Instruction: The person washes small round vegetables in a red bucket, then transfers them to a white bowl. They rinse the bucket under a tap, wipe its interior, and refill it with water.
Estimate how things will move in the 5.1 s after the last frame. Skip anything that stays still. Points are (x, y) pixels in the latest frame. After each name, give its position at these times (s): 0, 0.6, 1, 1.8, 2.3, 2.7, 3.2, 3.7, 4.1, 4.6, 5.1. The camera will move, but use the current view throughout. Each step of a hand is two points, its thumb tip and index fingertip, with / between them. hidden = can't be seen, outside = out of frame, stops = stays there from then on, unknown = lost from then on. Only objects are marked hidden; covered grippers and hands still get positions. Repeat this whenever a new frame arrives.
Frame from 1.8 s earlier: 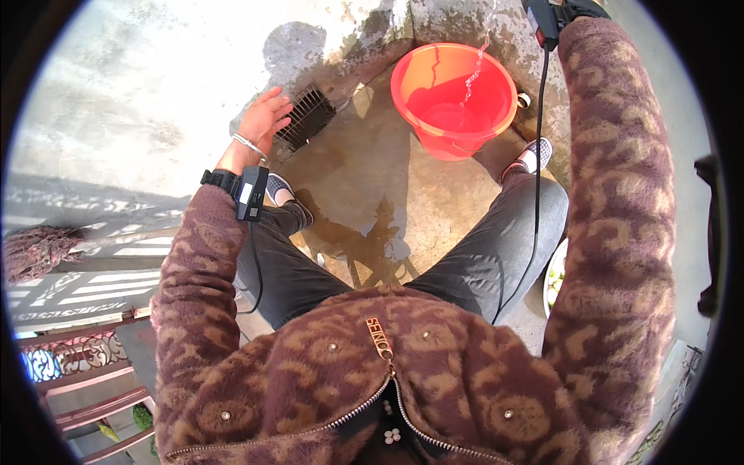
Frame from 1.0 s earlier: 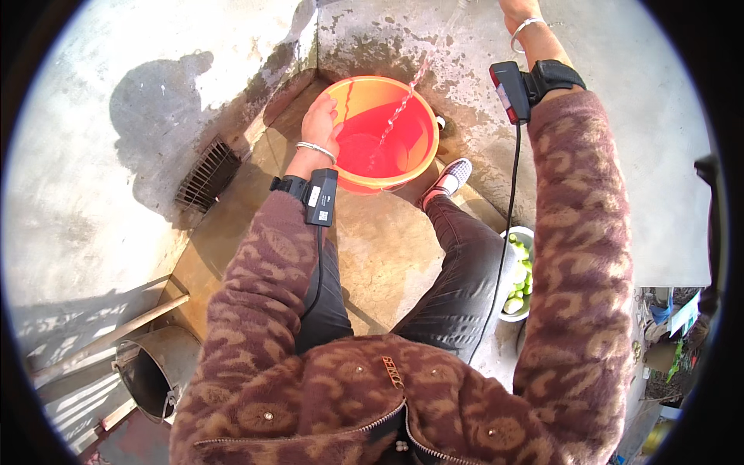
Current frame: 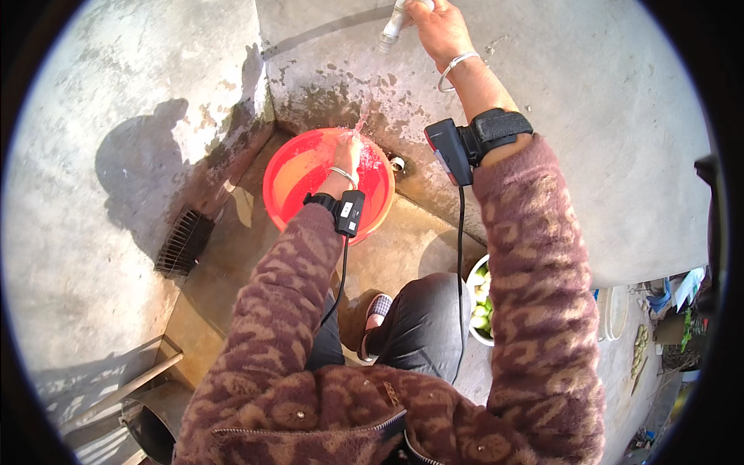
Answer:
red plastic bucket: (328, 184) (327, 185) (327, 187) (309, 229) (275, 220) (253, 211) (261, 190) (283, 201) (322, 194) (349, 192) (357, 202)
white plastic tap: (399, 19) (392, 42) hidden hidden hidden hidden hidden (409, 31) (409, 31) (393, 22) (395, 22)
left hand: (352, 131)/(357, 138) (271, 204)/(252, 213) (317, 228)/(310, 228) (258, 187)/(252, 182) (219, 182)/(204, 172) (190, 213)/(182, 197) (192, 213)/(182, 190) (247, 207)/(233, 172) (317, 209)/(304, 174) (301, 179)/(292, 169) (325, 190)/(318, 177)
right hand: (401, 4)/outside (389, 2)/outside (387, 10)/outside (312, 261)/(319, 254) (275, 232)/(285, 229) (293, 197)/(289, 199) (314, 183)/(308, 185) (302, 186)/(307, 183) (324, 199)/(316, 185) outside outside

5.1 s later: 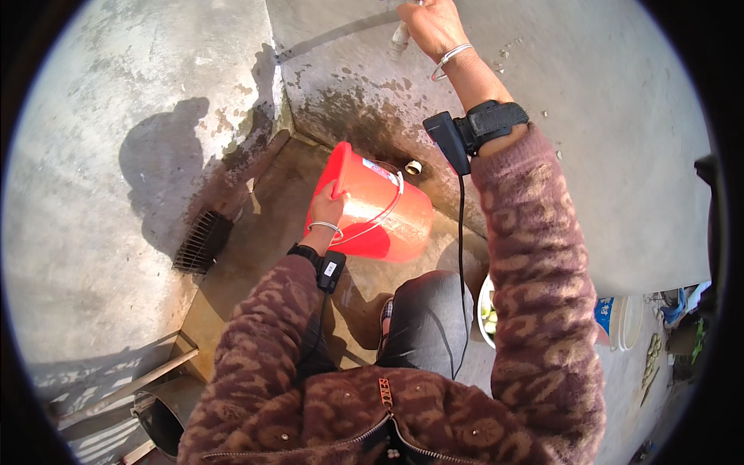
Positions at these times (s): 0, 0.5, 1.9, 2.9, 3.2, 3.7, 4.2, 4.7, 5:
red plastic bucket: (374, 206) (369, 215) (346, 203) (355, 211) (362, 197) (347, 207) (342, 203) (350, 196) (352, 194)
white plastic tap: (403, 29) (405, 28) (397, 52) stops
left hand: (342, 193)/(335, 180) (336, 198)/(329, 187) (334, 196)/(327, 174) (321, 218)/(326, 195) (315, 207)/(316, 187) (303, 197)/(301, 188) (275, 198)/(247, 182) (312, 188)/(312, 181) (324, 179)/(322, 175)
right hand: (392, 3)/outside (396, 7)/outside (332, 160)/(335, 157) (356, 168)/(358, 169) (318, 181)/(321, 164) (331, 186)/(336, 170) (355, 171)/(363, 160) (336, 177)/(339, 161) (361, 164)/(368, 155)

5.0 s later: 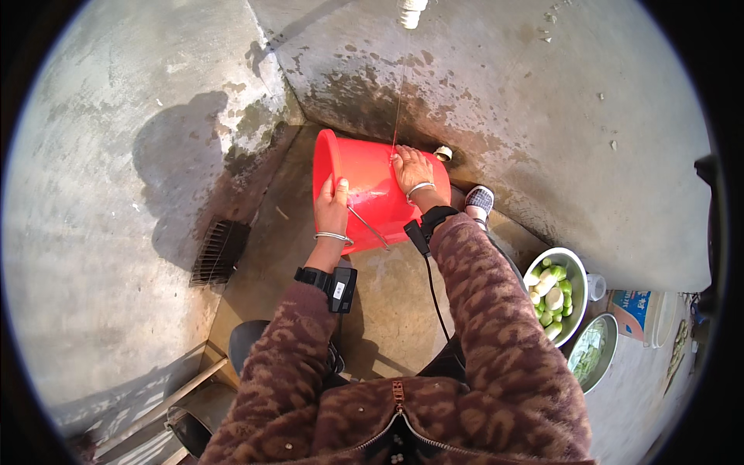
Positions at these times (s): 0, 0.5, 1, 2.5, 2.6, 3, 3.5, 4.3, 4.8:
left hand: (340, 179)/(338, 173) (313, 187)/(318, 182) (305, 189)/(313, 185) (338, 216)/(337, 204) (338, 216)/(337, 204) (339, 214)/(338, 202) (340, 215)/(339, 202) (323, 182)/(331, 185) (323, 181)/(331, 182)
right hand: (382, 155)/(389, 144) (364, 178)/(369, 159) (333, 197)/(334, 174) (360, 194)/(359, 170) (363, 191)/(363, 168) (368, 176)/(369, 157) (378, 171)/(382, 153) (362, 207)/(356, 185) (390, 176)/(399, 154)

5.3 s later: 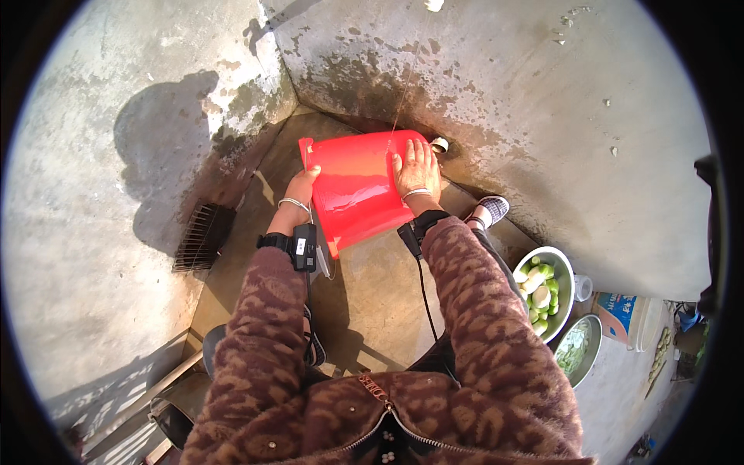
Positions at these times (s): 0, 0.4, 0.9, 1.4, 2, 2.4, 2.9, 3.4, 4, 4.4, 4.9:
red plastic bucket: (366, 188) (369, 184) (375, 196) (382, 197) (377, 192) (333, 207) (349, 198) (365, 194) (380, 199) (393, 204) (407, 204)
left hand: (317, 166)/(323, 167) (290, 171)/(271, 154) (316, 190)/(311, 181) (315, 166)/(314, 162) (323, 166)/(315, 160) (275, 191)/(267, 185) (286, 173)/(280, 171) (311, 188)/(304, 178) (319, 181)/(309, 172) (335, 186)/(327, 172) (352, 175)/(344, 160)
right hand: (384, 159)/(395, 137) (328, 181)/(328, 153) (328, 176)/(331, 153) (341, 179)/(345, 158) (380, 161)/(388, 145) (353, 166)/(366, 151) (361, 163)/(367, 143) (330, 183)/(329, 159) (355, 165)/(357, 149) (360, 162)/(366, 151) (370, 157)/(369, 140)

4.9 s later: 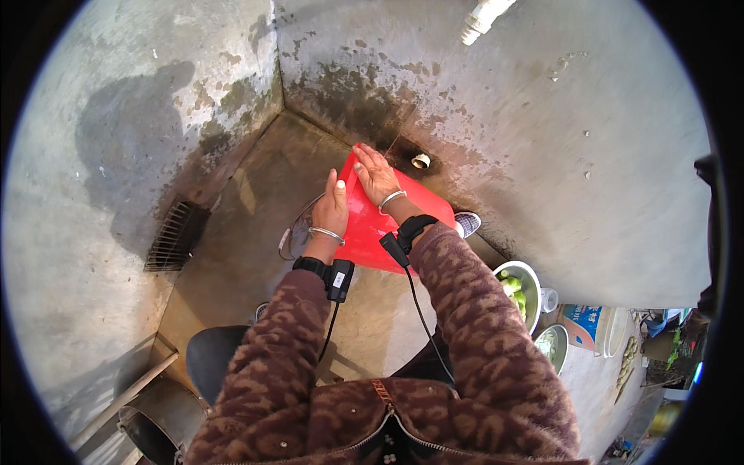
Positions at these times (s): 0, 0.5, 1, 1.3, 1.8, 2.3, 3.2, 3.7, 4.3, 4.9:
red plastic bucket: (389, 215) (371, 216) (353, 209) (355, 207) (357, 199) (364, 199) (372, 197) (359, 205) (356, 198) (357, 196)
left hand: (340, 183)/(331, 168) (334, 191)/(314, 174) (302, 180)/(284, 172) (302, 173)/(285, 166) (312, 210)/(286, 193) (314, 185)/(293, 168) (326, 171)/(312, 160) (309, 175)/(297, 170) (303, 189)/(302, 167) (303, 177)/(309, 177)
right hand: (357, 168)/(357, 151) (401, 181)/(405, 177) (383, 173)/(399, 164) (338, 186)/(342, 164) (344, 169)/(352, 153) (329, 199)/(326, 174) (327, 194)/(332, 168) (352, 182)/(360, 163) (326, 177)/(332, 154) (311, 207)/(307, 182)

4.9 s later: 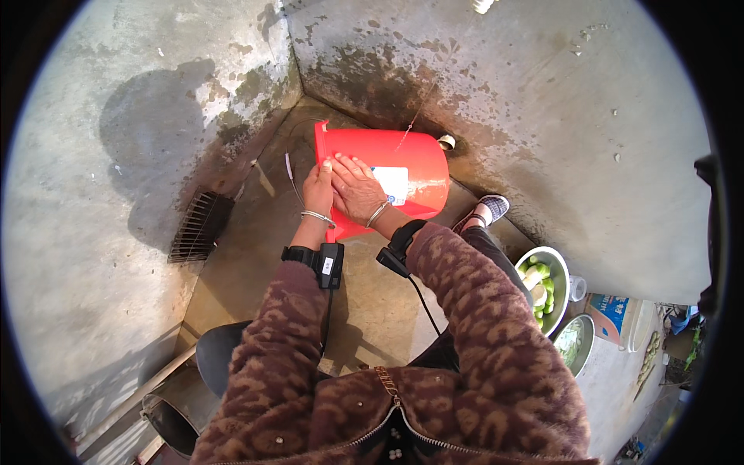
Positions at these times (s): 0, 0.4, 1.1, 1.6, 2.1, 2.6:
red plastic bucket: (381, 179) (382, 184) (375, 177) (373, 182) (368, 195) (388, 185)
left hand: (325, 162)/(332, 162) (322, 150)/(334, 155) (327, 169)/(332, 169) (331, 168)/(332, 164) (324, 162)/(329, 164) (323, 145)/(336, 152)
right hand: (334, 191)/(329, 167) (350, 179)/(347, 156) (351, 189)/(349, 162) (364, 157)/(367, 137) (390, 155)/(397, 140) (395, 176)/(395, 153)

